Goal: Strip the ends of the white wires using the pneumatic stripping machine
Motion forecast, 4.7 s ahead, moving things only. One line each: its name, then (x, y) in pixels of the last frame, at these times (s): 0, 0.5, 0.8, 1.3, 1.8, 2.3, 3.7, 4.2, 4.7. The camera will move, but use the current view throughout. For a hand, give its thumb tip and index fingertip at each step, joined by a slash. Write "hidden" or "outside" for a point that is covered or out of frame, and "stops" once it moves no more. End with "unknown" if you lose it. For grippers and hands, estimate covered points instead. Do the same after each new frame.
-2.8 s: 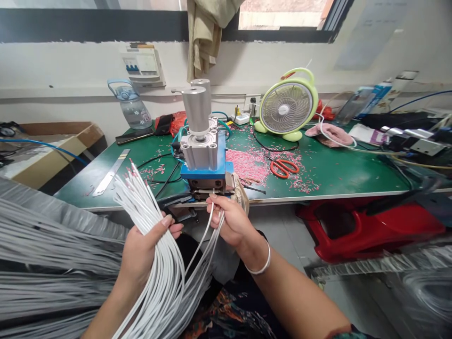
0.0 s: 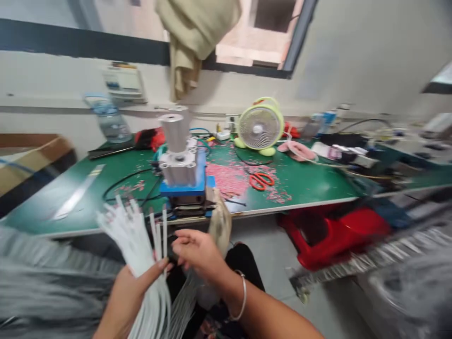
thick bundle of white wires: (145, 271) (128, 266) (125, 260) (146, 265) (124, 258) (149, 261) (141, 259) (129, 254) (143, 265)
thin bunch of white wires: (187, 297) (175, 259) (177, 259) (175, 279) (180, 267) (178, 276) (181, 277) (183, 267) (185, 272)
left hand: (166, 262)/(161, 255) (150, 252)/(144, 250) (145, 243)/(138, 242) (166, 258)/(162, 253) (143, 237)/(134, 233) (167, 255)/(165, 252) (164, 251)/(156, 247) (142, 239)/(142, 232) (170, 259)/(159, 263)
right hand: (172, 249)/(171, 238) (185, 214)/(181, 221) (190, 209)/(185, 213) (172, 233)/(169, 241) (189, 210)/(186, 218) (176, 230)/(172, 235) (177, 228)/(176, 241) (188, 216)/(186, 223) (177, 241)/(174, 240)

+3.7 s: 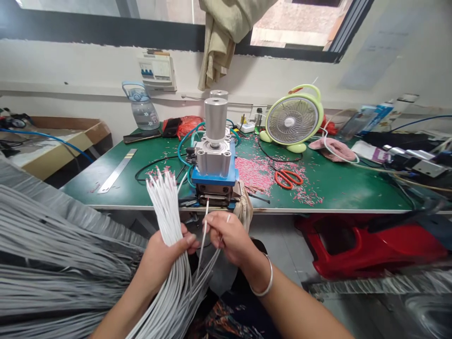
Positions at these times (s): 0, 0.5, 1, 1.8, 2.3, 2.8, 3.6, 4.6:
thick bundle of white wires: (173, 240) (163, 233) (174, 245) (170, 245) (169, 245) (160, 237) (164, 240) (181, 251)
thin bunch of white wires: (210, 264) (211, 255) (213, 259) (214, 257) (216, 258) (216, 252) (215, 254) (212, 264)
left hand: (194, 236)/(185, 231) (174, 221)/(173, 215) (197, 245)/(187, 246) (193, 242)/(183, 244) (186, 240)/(183, 238) (173, 230)/(171, 227) (182, 232)/(177, 229) (199, 252)/(191, 251)
right hand: (207, 217)/(205, 229) (218, 206)/(215, 214) (207, 229)/(203, 227) (213, 223)/(210, 225) (214, 212)/(207, 221) (219, 202)/(213, 208) (215, 207)/(213, 217) (207, 220)/(204, 225)

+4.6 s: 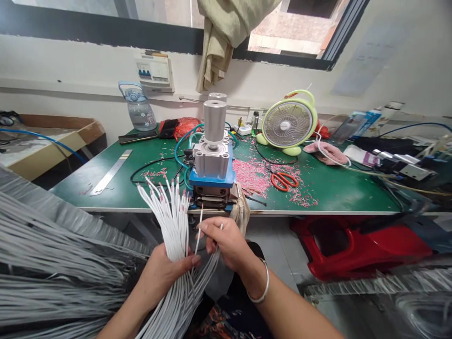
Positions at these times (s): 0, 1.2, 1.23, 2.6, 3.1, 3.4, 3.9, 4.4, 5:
thick bundle of white wires: (177, 254) (166, 245) (163, 242) (158, 241) (175, 255) (152, 252) (156, 248) (161, 246) (163, 244)
thin bunch of white wires: (209, 267) (211, 259) (211, 258) (214, 256) (203, 273) (212, 259) (214, 260) stops
left hand: (196, 255)/(188, 254) (184, 234)/(180, 232) (181, 231)/(176, 228) (173, 231)/(171, 228) (193, 250)/(192, 244) (171, 239)/(164, 234) (176, 237)/(167, 233) (178, 237)/(176, 235) (179, 239)/(175, 233)
right hand: (204, 222)/(201, 228) (210, 210)/(205, 219) (212, 207)/(207, 216) (216, 211)/(212, 219) (193, 234)/(191, 245) (214, 207)/(208, 216) (215, 214)/(212, 225) (208, 217)/(203, 224) (217, 214)/(211, 219)

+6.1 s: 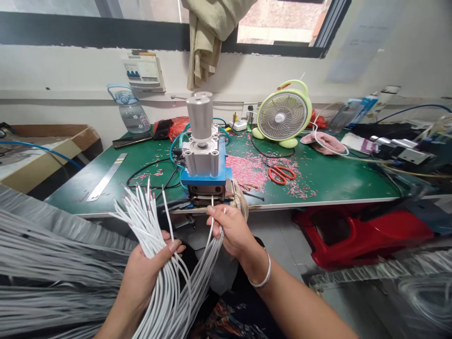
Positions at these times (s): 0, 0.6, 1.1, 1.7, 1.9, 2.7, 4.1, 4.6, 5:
thick bundle of white wires: (157, 252) (156, 248) (160, 248) (151, 250) (144, 248) (171, 253) (174, 257) (143, 240) (156, 244)
thin bunch of white wires: (211, 254) (210, 254) (210, 262) (209, 256) (210, 254) (205, 268) (206, 268) (211, 258) (212, 265)
left hand: (178, 243)/(168, 236) (175, 239)/(169, 232) (176, 241)/(172, 234) (167, 240)/(166, 238) (152, 234)/(154, 228) (187, 245)/(184, 242) (197, 255)/(184, 250) (161, 227)/(149, 218) (175, 233)/(165, 225)
right hand: (211, 206)/(211, 220) (211, 203)/(208, 212) (207, 219)/(209, 229) (206, 207)/(202, 215) (207, 201)/(206, 209) (198, 223)/(194, 234) (198, 219)/(195, 230) (213, 203)/(211, 215) (210, 221)/(208, 235)

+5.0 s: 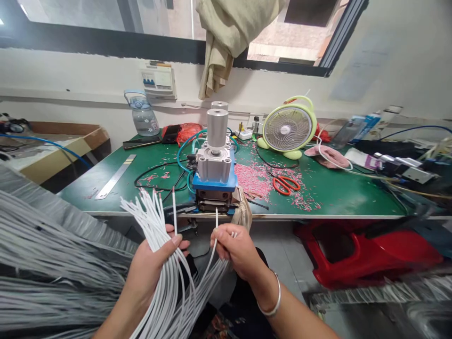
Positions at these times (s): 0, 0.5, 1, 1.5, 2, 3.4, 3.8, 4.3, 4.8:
thick bundle of white wires: (161, 247) (175, 256) (151, 243) (161, 247) (172, 266) (169, 263) (162, 260) (171, 263) (153, 249)
thin bunch of white wires: (215, 271) (213, 271) (216, 261) (216, 269) (215, 266) (213, 268) (214, 256) (205, 287) (213, 265)
left hand: (181, 236)/(170, 228) (193, 247)/(185, 239) (166, 230)/(161, 223) (178, 239)/(172, 233) (191, 262)/(184, 258) (188, 261)/(181, 256) (180, 252)/(172, 245) (194, 260)/(181, 253) (174, 237)/(165, 232)
right hand: (216, 227)/(212, 240) (209, 223)/(204, 231) (218, 210)/(215, 218) (215, 227)/(211, 239) (208, 228)/(203, 228) (209, 220)/(203, 228) (216, 207)/(208, 216) (194, 245)/(193, 254) (208, 219)/(204, 226)

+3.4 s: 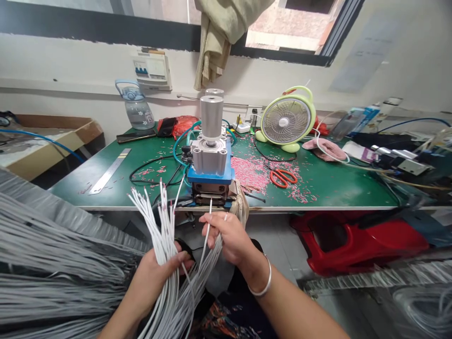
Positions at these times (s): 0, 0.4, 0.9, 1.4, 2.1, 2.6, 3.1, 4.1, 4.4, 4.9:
thick bundle of white wires: (167, 256) (159, 253) (168, 256) (149, 243) (141, 236) (150, 239) (170, 254) (169, 251) (155, 239) (160, 240)
thin bunch of white wires: (210, 260) (211, 249) (202, 279) (210, 257) (209, 258) (214, 254) (208, 265) (208, 264) (211, 254) (212, 257)
left hand: (186, 253)/(179, 249) (177, 245)/(170, 238) (191, 253)/(178, 246) (171, 231)/(162, 225) (153, 221)/(152, 215) (167, 228)/(159, 226) (189, 247)/(180, 241) (190, 247)/(179, 245) (174, 227)/(168, 223) (177, 230)/(170, 225)
right hand: (206, 213)/(200, 221) (213, 200)/(205, 209) (191, 238)/(190, 247) (205, 212)/(201, 220) (208, 210)/(202, 218) (215, 208)/(208, 214) (200, 221)/(196, 229) (199, 227)/(195, 231) (210, 205)/(204, 212) (212, 214)/(207, 223)

